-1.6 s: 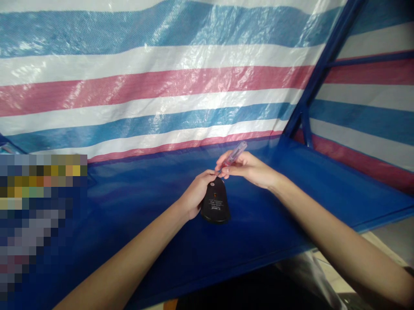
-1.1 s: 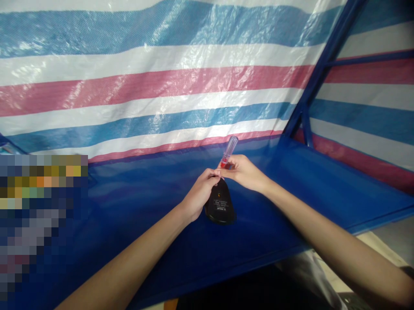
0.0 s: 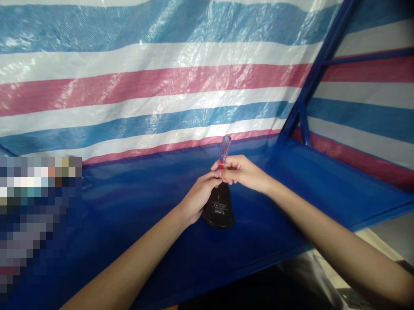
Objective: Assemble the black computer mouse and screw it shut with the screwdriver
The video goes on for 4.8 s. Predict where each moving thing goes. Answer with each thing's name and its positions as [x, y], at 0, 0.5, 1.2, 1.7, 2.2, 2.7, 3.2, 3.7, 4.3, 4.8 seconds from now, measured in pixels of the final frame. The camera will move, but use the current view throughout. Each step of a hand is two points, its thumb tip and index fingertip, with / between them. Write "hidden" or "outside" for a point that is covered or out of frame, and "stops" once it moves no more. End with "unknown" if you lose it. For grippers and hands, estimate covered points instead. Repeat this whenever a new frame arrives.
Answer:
screwdriver with clear purple and red handle: [223, 159] [220, 156] [230, 159] [222, 159] [221, 165] [226, 161] [226, 162] [229, 160] [232, 159] [228, 160]
left hand: [225, 181]/[230, 181] [225, 176]/[229, 180] [225, 177]/[228, 178] [222, 172]/[226, 180] [222, 176]/[226, 177] [222, 178]/[225, 181] [224, 178]/[227, 183] [226, 178]/[231, 183] [231, 180]/[233, 184] [231, 179]/[234, 183]
right hand: [217, 173]/[213, 172] [217, 172]/[223, 175] [216, 173]/[225, 175] [218, 172]/[223, 176] [216, 177]/[218, 180] [214, 176]/[224, 178] [217, 177]/[225, 182] [221, 173]/[221, 174] [219, 172]/[229, 177] [224, 175]/[229, 178]

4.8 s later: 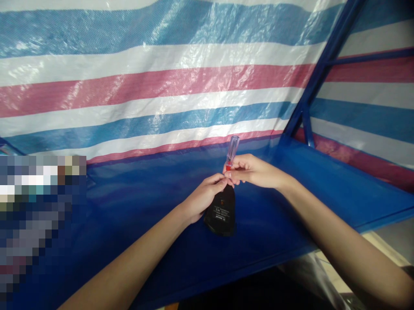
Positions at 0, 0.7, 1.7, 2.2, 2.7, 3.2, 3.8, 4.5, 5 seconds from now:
left hand: [232, 180]/[235, 184] [233, 182]/[231, 180] [231, 179]/[231, 182] [230, 180]/[231, 183] [229, 177]/[230, 182] [229, 174]/[230, 179] [229, 174]/[230, 180] [229, 174]/[230, 179] [226, 176]/[226, 178]

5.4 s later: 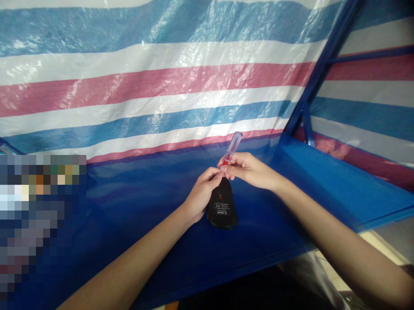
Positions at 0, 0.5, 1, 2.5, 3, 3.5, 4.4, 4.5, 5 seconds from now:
black computer mouse: [222, 204] [222, 207] [214, 196] [214, 196] [214, 196] [232, 206] [223, 197] stops
screwdriver with clear purple and red handle: [228, 157] [226, 154] [213, 152] [212, 153] [211, 154] [226, 145] [228, 153] [228, 152] [229, 158]
left hand: [225, 173]/[228, 178] [224, 173]/[228, 177] [117, 143]/[114, 141] unknown
right hand: [221, 170]/[220, 171] [214, 167]/[220, 172] [210, 158]/[208, 163] [209, 159]/[207, 166] [208, 158]/[206, 166] [225, 146]/[221, 160] [221, 165]/[224, 167] [221, 165]/[224, 168] [217, 168]/[225, 169]

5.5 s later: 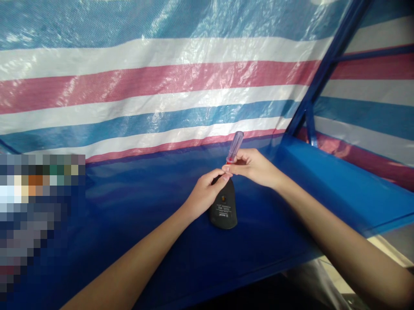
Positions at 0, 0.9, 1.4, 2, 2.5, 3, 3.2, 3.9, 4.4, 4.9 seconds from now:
black computer mouse: [223, 203] [221, 205] [223, 206] [226, 214] [227, 213] [232, 208] [232, 208] [212, 192] [218, 197] [219, 197]
screwdriver with clear purple and red handle: [232, 156] [227, 155] [227, 160] [220, 163] [231, 161] [233, 163] [238, 162] [234, 158] [238, 156] [241, 155]
left hand: [229, 175]/[234, 177] [228, 174]/[230, 182] [229, 176]/[227, 186] [232, 185]/[227, 196] [233, 185]/[235, 192] [244, 199]/[232, 173] [242, 200]/[226, 173] [223, 185]/[213, 162] [229, 191]/[225, 169] [229, 191]/[225, 170]
right hand: [223, 168]/[232, 171] [220, 170]/[224, 169] [222, 172]/[230, 172] [218, 177]/[229, 179] [224, 176]/[224, 172] [226, 164]/[228, 162] [229, 164]/[236, 162] [234, 156]/[239, 151] [239, 150]/[243, 144] [240, 143]/[247, 144]

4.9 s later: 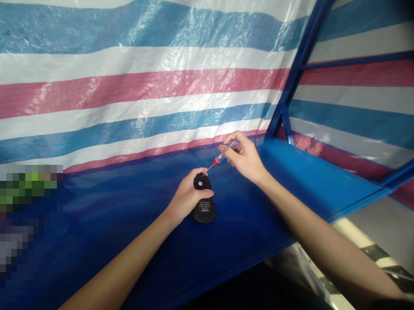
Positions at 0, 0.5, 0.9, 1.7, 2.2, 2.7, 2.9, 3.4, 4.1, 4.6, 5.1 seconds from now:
black computer mouse: [204, 199] [204, 199] [205, 199] [206, 199] [205, 199] [205, 199] [205, 199] [205, 199] [208, 202] [200, 196] [203, 170]
screwdriver with clear purple and red handle: [221, 157] [218, 159] [219, 162] [220, 159] [220, 158] [223, 156] [223, 156] [223, 161] [224, 170] [226, 170] hidden
left hand: [213, 192]/[209, 172] [213, 192]/[207, 171] [213, 192]/[207, 171] [214, 193]/[209, 174] [214, 193]/[207, 172] [214, 192]/[207, 171] [214, 192]/[206, 171] [215, 191]/[202, 168] [210, 186]/[207, 172] [197, 169]/[205, 167] [196, 168]/[214, 166]
right hand: [219, 146]/[226, 147] [222, 158]/[219, 149] [208, 154]/[216, 160] [215, 157]/[219, 155] [217, 157]/[219, 155] [222, 152]/[224, 151] [223, 151]/[225, 151] [223, 163]/[222, 160] [227, 179]/[216, 168] [205, 208]/[196, 188] [202, 162]/[197, 156]

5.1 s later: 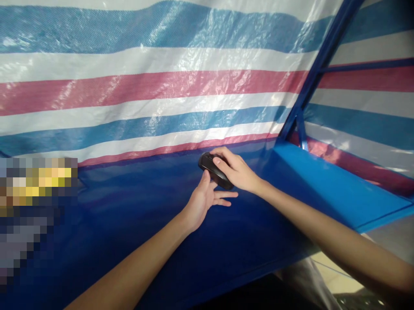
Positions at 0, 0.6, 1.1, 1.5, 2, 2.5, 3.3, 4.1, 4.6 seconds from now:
black computer mouse: [215, 171] [222, 184] [224, 189] stops
left hand: [210, 169]/[227, 168] [228, 191]/[215, 166] [226, 201]/[223, 177] [227, 205]/[224, 177] [227, 204]/[225, 175] [228, 204]/[225, 176] [228, 204]/[224, 176] [225, 193]/[219, 173] [220, 193]/[220, 173]
right hand: [215, 163]/[210, 156] [226, 201]/[209, 178] [231, 202]/[213, 183] [232, 203]/[214, 187] [233, 200]/[215, 186] [233, 199]/[215, 187] [230, 201]/[213, 185] [227, 194]/[213, 179] [228, 197]/[214, 183]

